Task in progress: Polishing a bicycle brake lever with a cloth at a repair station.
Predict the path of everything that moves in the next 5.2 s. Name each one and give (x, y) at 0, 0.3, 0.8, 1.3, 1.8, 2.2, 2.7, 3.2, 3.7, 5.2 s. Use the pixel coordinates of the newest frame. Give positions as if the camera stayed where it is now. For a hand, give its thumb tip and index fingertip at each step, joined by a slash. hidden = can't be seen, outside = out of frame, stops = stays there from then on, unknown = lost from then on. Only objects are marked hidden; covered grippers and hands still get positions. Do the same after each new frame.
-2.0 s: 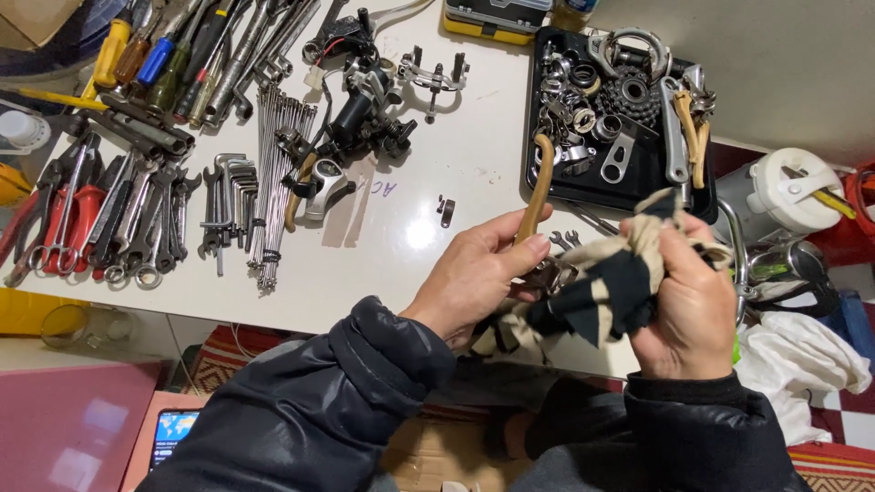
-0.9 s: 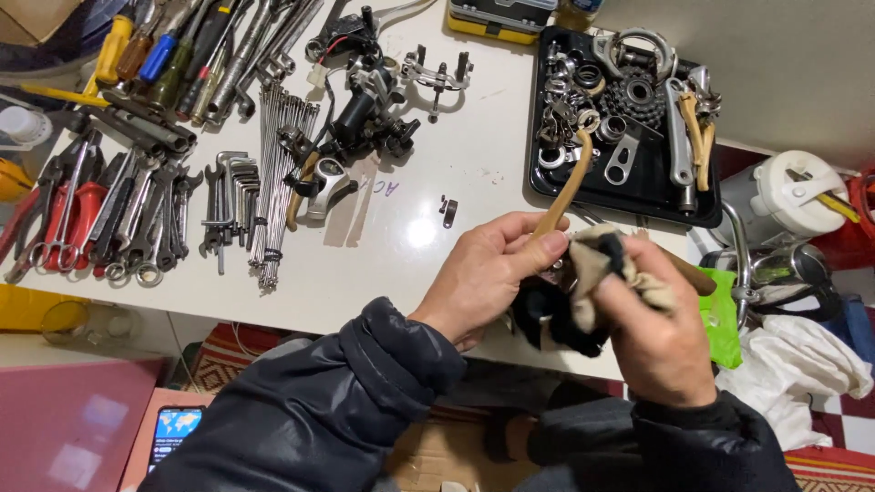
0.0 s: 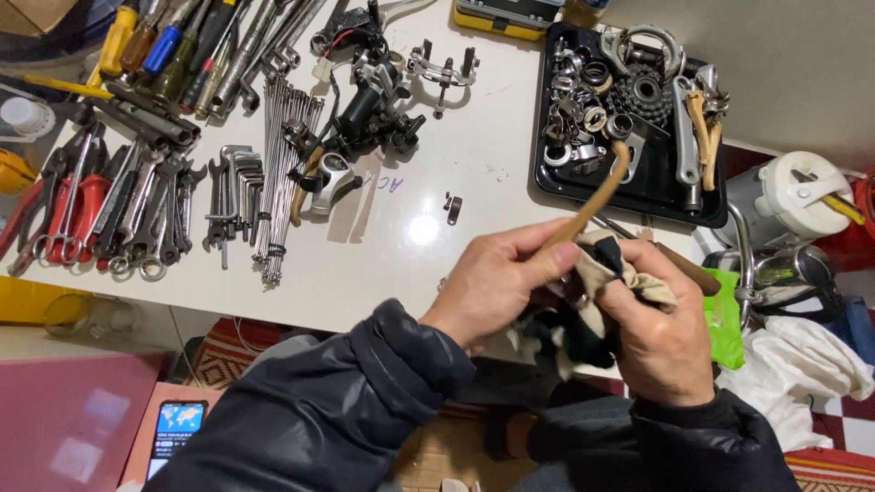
tan-handled bicycle brake lever: (574, 225) (582, 224) (556, 206) (535, 193) (527, 195) (521, 189) (532, 186) (556, 191) (573, 210) (543, 208)
black and beige striped cloth: (588, 301) (581, 310) (582, 297) (581, 275) (625, 258) (618, 267) (595, 273) (618, 267) (576, 306) (596, 301)
left hand: (573, 251)/(583, 225) (579, 250)/(597, 222) (563, 226)/(577, 202) (542, 208)/(558, 193) (544, 212)/(552, 202) (538, 207)/(546, 197) (548, 210)/(559, 197) (560, 217)/(573, 180) (573, 236)/(580, 203) (554, 223)/(549, 230)
right hand: (594, 273)/(590, 260) (597, 252)/(597, 239) (593, 265)/(606, 259) (588, 274)/(588, 233) (664, 241)/(683, 232) (666, 240)/(673, 222) (656, 257)/(601, 251) (667, 256)/(678, 221) (592, 284)/(593, 252) (643, 271)/(636, 236)

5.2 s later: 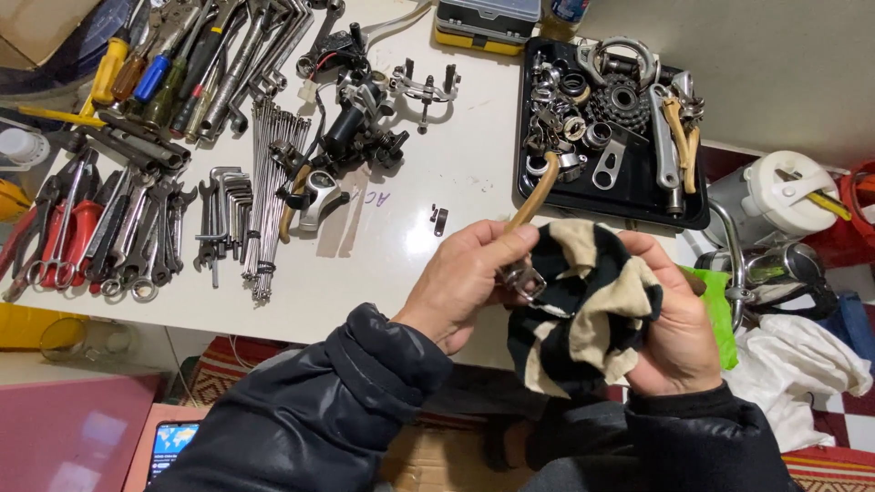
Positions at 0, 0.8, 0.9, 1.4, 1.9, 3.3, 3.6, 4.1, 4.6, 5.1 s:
tan-handled bicycle brake lever: (524, 219) (424, 183) (412, 184) (479, 213) (507, 235) (475, 199) (443, 181) (427, 180) (469, 210) (493, 193)
black and beige striped cloth: (581, 307) (545, 280) (547, 281) (568, 285) (565, 283) (550, 267) (543, 257) (537, 277) (574, 286) (525, 294)
left hand: (534, 233)/(531, 240) (457, 182)/(452, 186) (446, 181)/(447, 182) (508, 212)/(516, 223) (539, 250)/(516, 265) (506, 194)/(511, 220) (474, 170)/(471, 189) (463, 162)/(457, 198) (506, 211)/(511, 217) (499, 190)/(507, 241)
right hand: (624, 277)/(617, 242) (609, 290)/(603, 290) (619, 278)/(607, 269) (614, 258)/(588, 237) (593, 303)/(586, 226) (617, 271)/(627, 252) (652, 256)/(656, 249) (584, 317)/(589, 275) (688, 285)/(667, 247) (541, 288)/(536, 241)

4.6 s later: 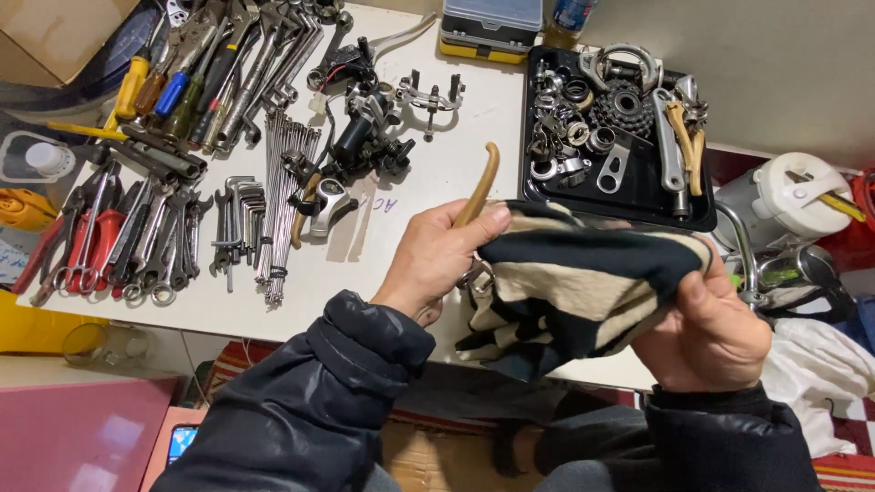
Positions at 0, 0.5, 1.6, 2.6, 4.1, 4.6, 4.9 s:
tan-handled bicycle brake lever: (470, 212) (494, 195) (521, 211) (519, 213) (511, 232) (509, 230) (523, 239)
black and beige striped cloth: (574, 284) (526, 292) (541, 314) (555, 325) (557, 285) (554, 288) (572, 292)
left hand: (506, 212)/(512, 218) (499, 192)/(508, 241) (532, 211)/(508, 260) (535, 216)/(523, 256) (533, 231)/(526, 259) (535, 228)/(528, 254) (552, 252)/(537, 252)
right hand: (685, 281)/(664, 244) (541, 286)/(536, 241) (536, 293)/(556, 309) (582, 263)/(575, 244) (542, 278)/(544, 265) (555, 274)/(555, 266) (585, 260)/(581, 248)

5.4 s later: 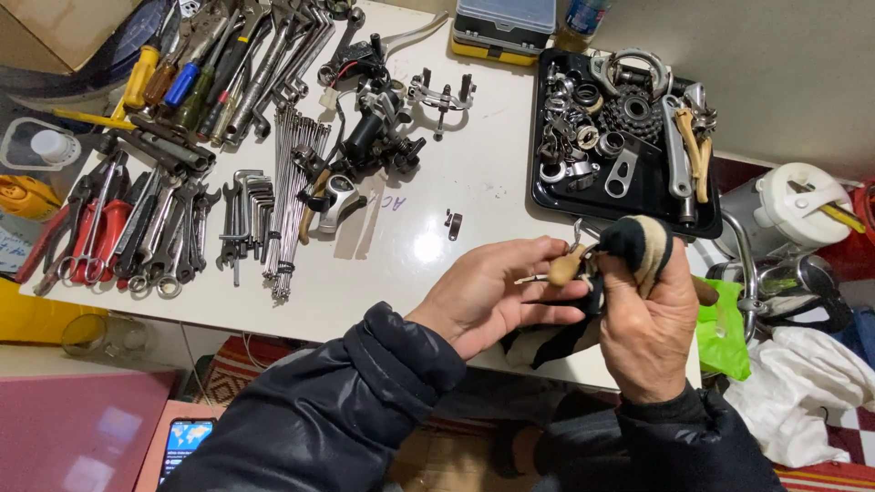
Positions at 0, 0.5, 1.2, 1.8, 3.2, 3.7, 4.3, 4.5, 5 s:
tan-handled bicycle brake lever: (567, 264) (554, 295) (562, 300) (566, 318) (518, 285) (515, 298) (567, 220) (561, 214) (578, 209)
black and beige striped cloth: (608, 280) (589, 301) (594, 298) (590, 309) (589, 300) (580, 299) (596, 301) stops
left hand: (553, 245)/(574, 249) (562, 257)/(565, 227) (562, 261)/(563, 242) (574, 284)/(571, 263) (554, 249)/(565, 265) (550, 267)/(554, 285) (554, 232)/(590, 247) (559, 236)/(572, 247) (564, 230)/(582, 218)
right hand: (615, 249)/(621, 241) (609, 257)/(605, 249) (599, 258)/(597, 233) (589, 272)/(604, 244) (591, 264)/(593, 255) (569, 284)/(567, 265) (619, 251)/(619, 240) (608, 258)/(606, 246) (627, 274)/(616, 242)

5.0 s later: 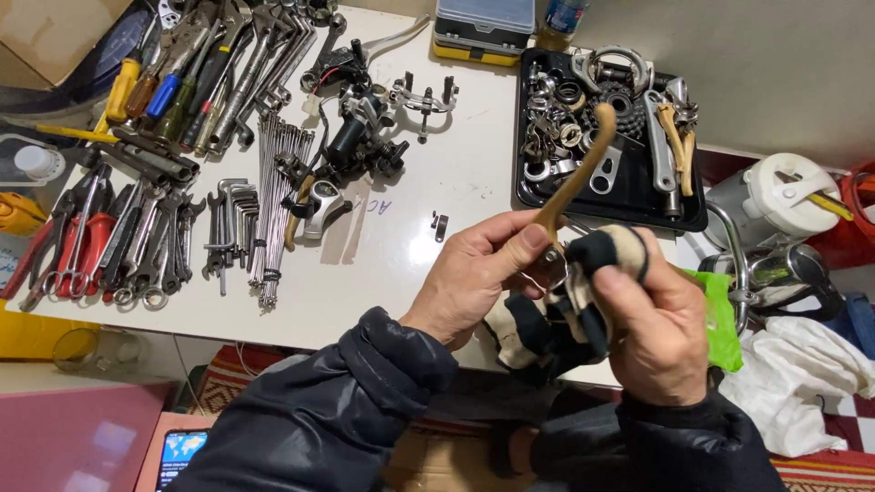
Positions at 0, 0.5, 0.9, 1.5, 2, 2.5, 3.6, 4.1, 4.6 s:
tan-handled bicycle brake lever: (555, 210) (571, 233) (564, 227) (559, 221) (544, 215) (544, 218) (537, 176) (527, 179) (517, 178)
black and beige striped cloth: (574, 303) (567, 315) (569, 307) (566, 306) (573, 301) (551, 307) (570, 261) (547, 277) (537, 253)
left hand: (542, 232)/(561, 218) (555, 254)/(572, 235) (548, 244)/(562, 238) (542, 238)/(555, 227) (536, 236)/(547, 239) (540, 242)/(547, 244) (516, 194)/(536, 206) (524, 194)/(532, 196) (509, 194)/(516, 196)
right hand: (606, 273)/(596, 241) (577, 266)/(579, 263) (575, 278)/(576, 261) (573, 278)/(572, 266) (600, 238)/(613, 240) (561, 260)/(566, 270) (568, 224)/(605, 202) (552, 215)/(545, 200) (541, 225)/(538, 216)

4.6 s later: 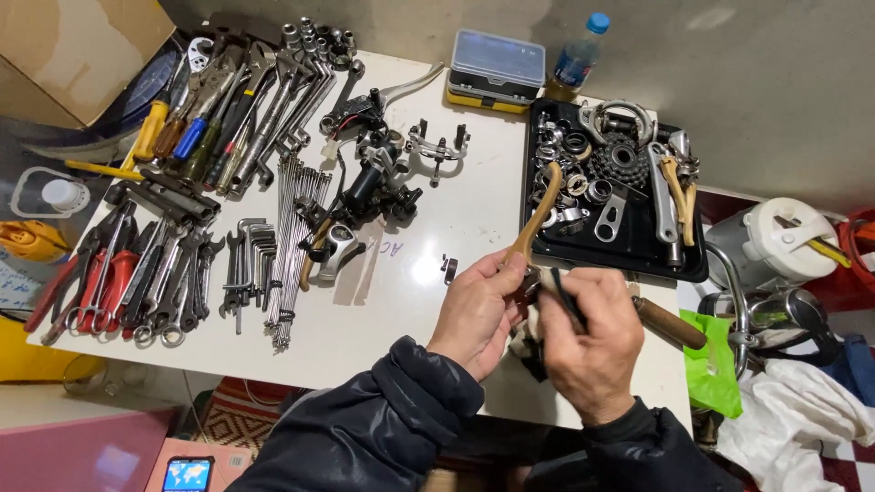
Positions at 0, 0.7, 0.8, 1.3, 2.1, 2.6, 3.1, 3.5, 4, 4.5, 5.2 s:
tan-handled bicycle brake lever: (528, 236) (544, 250) (533, 242) (547, 247) (553, 257) (560, 264) (566, 273) (562, 271) (564, 265) (562, 280) (570, 267)
black and beige striped cloth: (547, 317) (554, 332) (555, 333) (548, 340) (574, 331) (553, 347) (568, 327) (562, 347) (566, 320) (590, 318) (560, 319)
left hand: (520, 254)/(526, 251) (537, 266)/(537, 261) (528, 255)/(529, 250) (540, 261)/(543, 254) (534, 261)/(550, 276) (537, 270)/(542, 275) (542, 276)/(551, 290) (532, 275)/(541, 284) (538, 283)/(546, 285) (539, 286)/(550, 294) (540, 277)/(550, 299)
right hand: (551, 290)/(549, 283) (557, 269)/(559, 256) (559, 269)/(559, 255) (559, 289)/(557, 276) (588, 270)/(596, 257) (554, 286)/(560, 286) (573, 267)/(585, 255) (549, 290)/(559, 272) (561, 275)/(567, 263) (595, 259)/(607, 247) (621, 277)/(612, 263)

